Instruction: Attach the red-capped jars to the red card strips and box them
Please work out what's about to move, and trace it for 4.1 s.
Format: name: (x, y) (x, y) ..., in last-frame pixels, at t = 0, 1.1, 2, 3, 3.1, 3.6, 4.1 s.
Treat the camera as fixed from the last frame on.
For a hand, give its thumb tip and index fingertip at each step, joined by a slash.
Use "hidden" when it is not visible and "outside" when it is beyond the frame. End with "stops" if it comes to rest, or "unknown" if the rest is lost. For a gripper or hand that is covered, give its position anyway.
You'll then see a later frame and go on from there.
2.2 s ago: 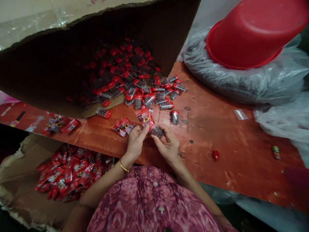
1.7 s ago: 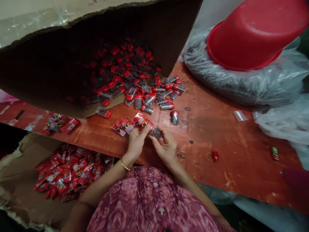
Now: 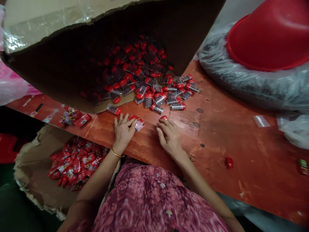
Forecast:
red-capped jar: (164, 120) (168, 121) (170, 128) (164, 136) (165, 135) (164, 132) (164, 133)
red printed card sleeve: (137, 122) (149, 124) (150, 122) (153, 122) (154, 123) (153, 118) (153, 120)
left hand: (135, 122)/(136, 119) (151, 125)/(151, 128) (151, 119)/(147, 123) (157, 125)/(153, 131) (159, 127)/(154, 131) (160, 131)/(159, 128) (154, 125)/(151, 138)
right hand: (157, 128)/(155, 125) (157, 124)/(157, 134) (167, 130)/(168, 130) (160, 137)/(161, 136) (161, 136)/(162, 135) (161, 133)/(161, 131) (162, 134)/(161, 132)

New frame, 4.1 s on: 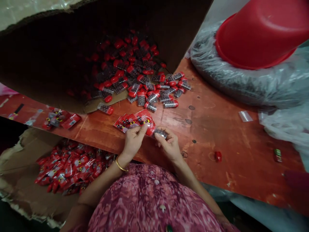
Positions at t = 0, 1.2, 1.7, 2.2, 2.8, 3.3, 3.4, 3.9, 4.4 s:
red-capped jar: (157, 132) (151, 130) (121, 133) hidden hidden hidden hidden hidden hidden
red printed card sleeve: (146, 120) (142, 119) (119, 128) hidden hidden hidden hidden hidden hidden
red-capped jar: (171, 104) (171, 104) (171, 104) (158, 119) (153, 120) (156, 120) (156, 120) (158, 121) (162, 126)
red printed card sleeve: hidden hidden hidden hidden (132, 118) (137, 115) (136, 118) (136, 118) (139, 120)
left hand: (147, 125)/(145, 138) (151, 122)/(151, 130) (126, 133)/(128, 136) (94, 134)/(92, 131) (130, 116)/(131, 114) (139, 118)/(138, 117) (140, 119)/(141, 123) stops
right hand: (155, 134)/(154, 131) (153, 133)/(151, 129) (145, 121)/(149, 123) (161, 122)/(158, 114) (151, 124)/(147, 124) (141, 118)/(143, 127) (142, 120)/(144, 129) (154, 128)/(154, 126) (163, 129)/(159, 126)

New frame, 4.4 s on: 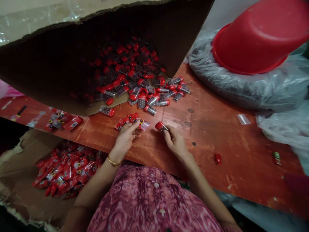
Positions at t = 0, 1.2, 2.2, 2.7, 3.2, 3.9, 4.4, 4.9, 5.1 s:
red-capped jar: (162, 128) (153, 132) (146, 129) (120, 125) hidden hidden hidden hidden hidden
red printed card sleeve: (140, 122) (146, 123) (139, 121) (120, 124) hidden hidden hidden hidden hidden
red-capped jar: (150, 110) (150, 110) (150, 110) (150, 110) (149, 117) (152, 120) hidden hidden hidden
red printed card sleeve: hidden hidden hidden hidden hidden (134, 120) (141, 114) stops
left hand: (143, 120)/(141, 124) (154, 129)/(150, 128) (149, 126)/(151, 135) (131, 127)/(134, 131) (86, 139)/(83, 134) (133, 120)/(134, 119) (137, 118)/(137, 112) (138, 118)/(135, 123) (133, 116)/(129, 108)
right hand: (164, 131)/(160, 129) (158, 132)/(154, 131) (149, 129)/(150, 130) (134, 128)/(136, 131) (150, 120)/(149, 115) (151, 123)/(151, 119) (143, 117)/(140, 118) unknown

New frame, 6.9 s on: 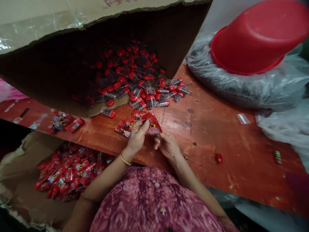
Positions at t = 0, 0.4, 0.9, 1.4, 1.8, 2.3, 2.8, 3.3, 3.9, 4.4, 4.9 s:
red-capped jar: (155, 132) (159, 136) (161, 134) (154, 138) (158, 136) (159, 135) (159, 138) (157, 142) (157, 140) (157, 136) (157, 131)
red printed card sleeve: (152, 122) (156, 131) (141, 119) (151, 113) (157, 121) (159, 123) (148, 121) (148, 125) (150, 129) (152, 125) (149, 124)
right hand: (159, 132)/(156, 130) (160, 132)/(156, 129) (165, 136)/(162, 132) (159, 140)/(157, 135) (161, 139)/(158, 135) (159, 138)/(156, 136) (163, 140)/(161, 135) (162, 142)/(158, 138) (161, 141)/(158, 136) (162, 138)/(160, 134) (161, 136)/(159, 131)

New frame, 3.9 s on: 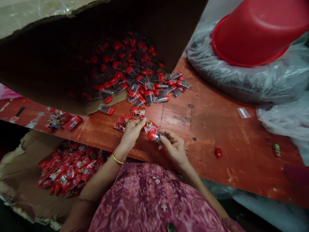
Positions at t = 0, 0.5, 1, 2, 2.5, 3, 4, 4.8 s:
red-capped jar: (155, 137) (156, 132) (156, 127) (148, 128) (123, 131) hidden hidden hidden
red printed card sleeve: (149, 126) (150, 121) (148, 121) (142, 123) (120, 129) hidden hidden hidden
red-capped jar: (149, 97) (149, 97) (149, 97) (149, 97) (149, 97) (149, 97) (149, 97) (155, 120)
red printed card sleeve: (138, 112) (138, 112) (138, 112) (138, 112) (138, 112) (138, 114) (126, 121) (131, 124)
left hand: (149, 118)/(147, 127) (157, 128)/(153, 125) (157, 128)/(156, 130) (150, 125)/(151, 131) (128, 133)/(130, 136) unknown
right hand: (160, 137)/(157, 133) (161, 135)/(159, 130) (159, 132)/(158, 127) (149, 135)/(149, 131) (138, 135)/(140, 132) (141, 116)/(142, 115) (130, 121)/(131, 125) (154, 123)/(156, 120)

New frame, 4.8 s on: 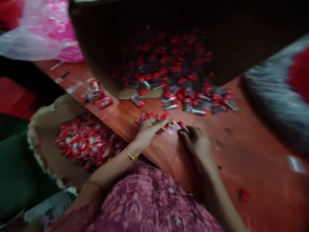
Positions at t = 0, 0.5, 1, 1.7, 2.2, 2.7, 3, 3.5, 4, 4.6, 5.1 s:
red-capped jar: (185, 129) (186, 133) (198, 140) (188, 143) (184, 139) (180, 133) (177, 132) (181, 131) (185, 134) (186, 135) (176, 126)
red printed card sleeve: (169, 124) (174, 124) (178, 126) (184, 126) (176, 122) (171, 117) (175, 114) (176, 116) (183, 118) (187, 122) (179, 124)
left hand: (171, 119)/(170, 124) (176, 120)/(169, 122) (179, 121)/(171, 124) (191, 132)/(181, 129) (190, 130)/(183, 131) (185, 124)/(180, 123) (184, 123)/(184, 125) (180, 126)/(181, 131) (190, 125)/(184, 123) (194, 129)/(188, 132) (190, 135)/(182, 134)
right hand: (183, 131)/(185, 129) (185, 137)/(191, 129) (194, 146)/(195, 138) (185, 150)/(187, 139) (179, 142)/(180, 132) (186, 138)/(183, 135) (183, 137)/(180, 134) (185, 138)/(185, 135) (184, 145)/(187, 140) (190, 142)/(189, 139) (181, 138)/(180, 140)

